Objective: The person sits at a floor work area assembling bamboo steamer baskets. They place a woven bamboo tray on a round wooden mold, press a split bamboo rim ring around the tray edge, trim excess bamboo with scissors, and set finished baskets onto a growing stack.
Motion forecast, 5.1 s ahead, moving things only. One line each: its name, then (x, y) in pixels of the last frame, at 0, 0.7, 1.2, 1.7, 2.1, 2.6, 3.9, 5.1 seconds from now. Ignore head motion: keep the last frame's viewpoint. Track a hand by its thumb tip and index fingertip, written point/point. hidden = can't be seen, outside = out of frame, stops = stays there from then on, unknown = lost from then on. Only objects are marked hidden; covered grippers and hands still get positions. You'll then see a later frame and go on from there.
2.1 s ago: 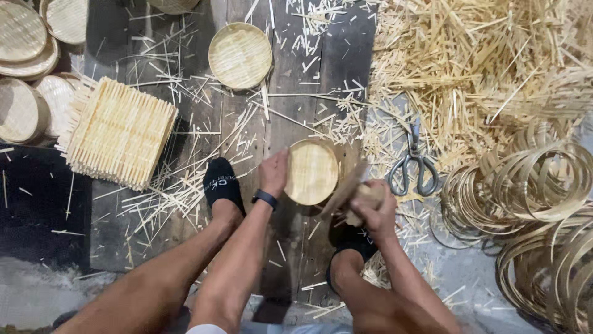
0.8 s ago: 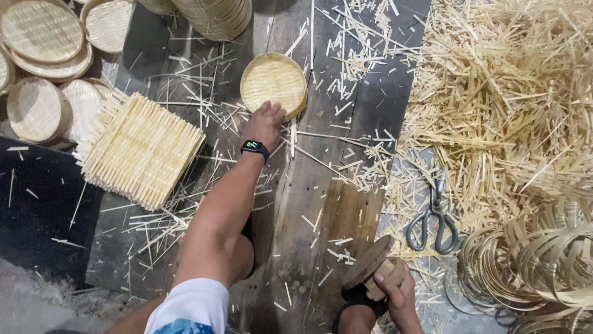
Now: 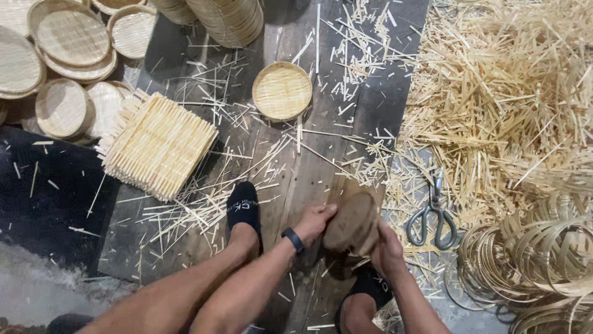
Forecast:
round wooden mold: (352, 224) (341, 214) (341, 214) (341, 214) (341, 214) (341, 214) hidden hidden
woven bamboo tray mat: (162, 144) (162, 144) (162, 144) (162, 144) (163, 138) (141, 120) (327, 220) (346, 220)
split bamboo rim ring: hidden hidden hidden hidden hidden hidden (568, 265) outside
left hand: (335, 200)/(333, 206) (266, 102)/(251, 95) (258, 94)/(256, 89) (259, 94)/(238, 79) (200, 166)/(183, 151) (161, 147)/(162, 150) (293, 205)/(274, 185) (388, 240)/(398, 262)
right hand: (383, 221)/(367, 211) (368, 164)/(370, 154) (316, 100)/(319, 95) (327, 96)/(329, 96) (419, 249)/(422, 244) (403, 266)/(404, 261) (531, 272)/(558, 277) (398, 278)/(419, 275)

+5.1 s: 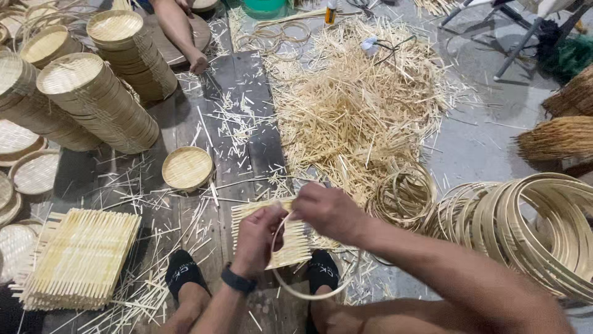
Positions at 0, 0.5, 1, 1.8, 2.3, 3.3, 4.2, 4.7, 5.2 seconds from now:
split bamboo rim ring: (315, 255) (286, 249) (273, 221) (272, 232) (270, 238) (272, 233) (275, 243) stops
left hand: (273, 201)/(287, 213) (253, 193)/(262, 215) (240, 195)/(239, 206) (241, 224)/(239, 223) (244, 239)/(241, 236) (248, 235)/(242, 233) (260, 219)/(261, 216) stops
right hand: (285, 218)/(296, 210) (260, 217)/(260, 208) (289, 183)/(287, 201) (292, 216)/(294, 211) (295, 229)/(298, 223) (293, 220)/(296, 216) (260, 275)/(261, 241) (269, 219)/(269, 211) (270, 212)/(274, 214)

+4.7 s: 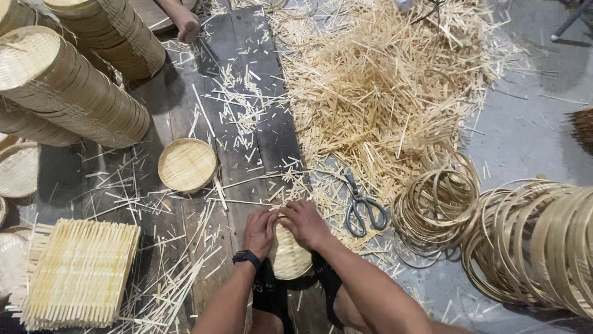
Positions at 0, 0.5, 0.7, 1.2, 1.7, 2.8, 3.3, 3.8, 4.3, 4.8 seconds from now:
woven bamboo tray mat: (290, 245) (289, 243) (288, 243) (286, 244) (281, 245) (283, 240) (283, 238) (279, 238) (286, 238) (286, 239)
split bamboo rim ring: (288, 247) (289, 243) (289, 243) (288, 244) (284, 245) (279, 240) (279, 239) (278, 239) (285, 239) (284, 240)
large metal scissors: (360, 203) (360, 203) (360, 203) (360, 203) (360, 203) (353, 201) (346, 225) (337, 236) (323, 226) (324, 226)
left hand: (273, 218)/(276, 214) (275, 212)/(275, 213) (275, 210)/(275, 211) (260, 216)/(249, 213) (256, 232)/(258, 242) (292, 257)/(267, 236) (292, 260)/(280, 219) (288, 251)/(264, 220) (288, 256)/(280, 221) (290, 261)/(282, 216)
right hand: (285, 221)/(284, 210) (285, 211)/(289, 212) (289, 205)/(294, 220) (264, 211)/(270, 215) (256, 218)/(268, 217) (354, 224)/(366, 208) (339, 242)/(345, 245) (328, 247)/(344, 247) (335, 234)/(344, 220) (337, 230)/(341, 221)

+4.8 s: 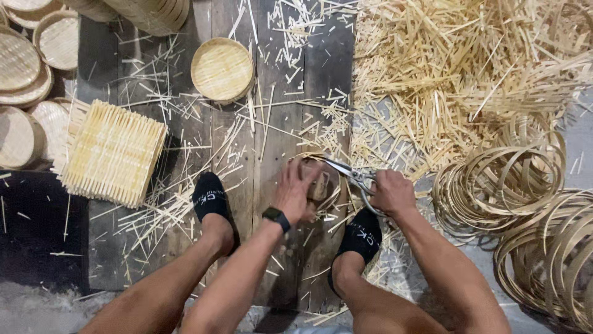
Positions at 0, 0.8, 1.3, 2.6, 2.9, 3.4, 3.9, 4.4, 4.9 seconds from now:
round wooden mold: (311, 182) (314, 181) (313, 181) (308, 179) (309, 179) (312, 181) (309, 182) (308, 180) (324, 201)
woven bamboo tray mat: (314, 184) (315, 182) (314, 182) (310, 178) (311, 178) (313, 181) (310, 183) (308, 180) (326, 185)
split bamboo rim ring: (311, 183) (314, 182) (313, 182) (308, 179) (309, 179) (312, 181) (309, 182) (308, 180) (326, 183)
large metal scissors: (358, 178) (357, 175) (359, 179) (359, 177) (360, 179) (352, 170) (350, 170) (387, 173) (398, 160)
left hand: (312, 204)/(315, 157) (321, 207)/(313, 159) (322, 206)/(316, 160) (316, 205)/(320, 168) (324, 204)/(305, 160) (311, 204)/(316, 160) (319, 204)/(322, 163) (300, 161)/(282, 152) (315, 178)/(318, 167)
right hand: (371, 187)/(379, 179) (365, 187)/(381, 177) (368, 191)/(382, 185) (366, 187)/(384, 177) (373, 182)/(379, 172) (365, 185)/(381, 173) (368, 182)/(379, 174) (390, 185)/(398, 184) (340, 185)/(341, 174)

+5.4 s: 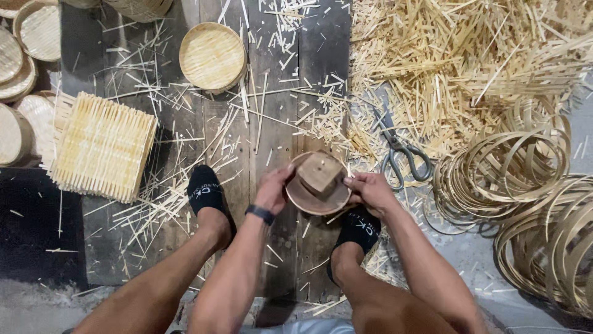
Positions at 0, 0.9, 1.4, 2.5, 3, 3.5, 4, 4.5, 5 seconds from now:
round wooden mold: (319, 180) (316, 178) (329, 176) (357, 191) (347, 198) (351, 204) (347, 197) (309, 162) (310, 158)
woven bamboo tray mat: (319, 185) (315, 181) (316, 169) (275, 172) (269, 120) (208, 46) stops
split bamboo rim ring: (319, 185) (315, 181) (316, 169) (275, 172) (269, 120) (208, 46) stops
woven bamboo tray mat: (105, 146) (105, 146) (105, 146) (105, 146) (105, 146) (105, 146) (105, 146) (105, 146) (104, 131)
left hand: (290, 170)/(297, 168) (308, 198)/(307, 194) (306, 185)/(303, 168) (259, 155)/(247, 151) (272, 158)/(276, 142) (220, 86)/(227, 74) (232, 88)/(228, 70) (261, 144)/(253, 135) (133, 159)/(131, 160)
right hand: (345, 179)/(342, 180) (338, 191)/(343, 195) (322, 190)/(350, 165) (362, 199)/(368, 175) (353, 212)/(359, 186) (357, 216)/(363, 190) (356, 207)/(357, 180) (334, 172)/(333, 168) (343, 183)/(339, 185)

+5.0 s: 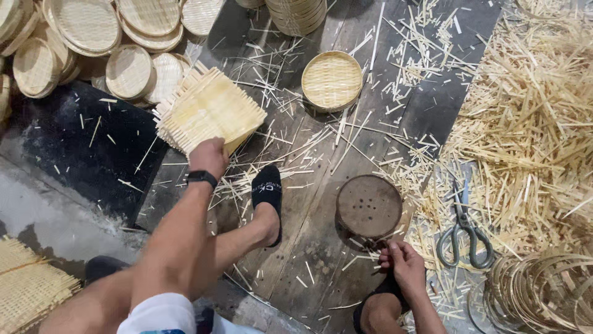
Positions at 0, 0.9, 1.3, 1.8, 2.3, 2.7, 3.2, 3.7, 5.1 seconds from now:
woven bamboo tray mat: (215, 113) (356, 181) (365, 212) (348, 214) (377, 219) stops
split bamboo rim ring: hidden hidden hidden (576, 317) (581, 331) (462, 320) (408, 229) (378, 210) (367, 211)
left hand: (224, 144)/(221, 144) (329, 217)/(341, 208) (336, 203)/(326, 187) (319, 201)/(310, 184) (413, 222)/(415, 202) (453, 193)/(427, 240) (364, 167)/(373, 185) (353, 171)/(349, 182) (338, 196)/(335, 189)
right hand: (393, 244)/(387, 244) (429, 232)/(410, 224) (397, 225)/(405, 221) (525, 286)/(551, 294) (560, 315)/(565, 303) (454, 259)/(454, 254) (486, 217)/(456, 229) (422, 220)/(423, 215) (401, 218)/(406, 214)

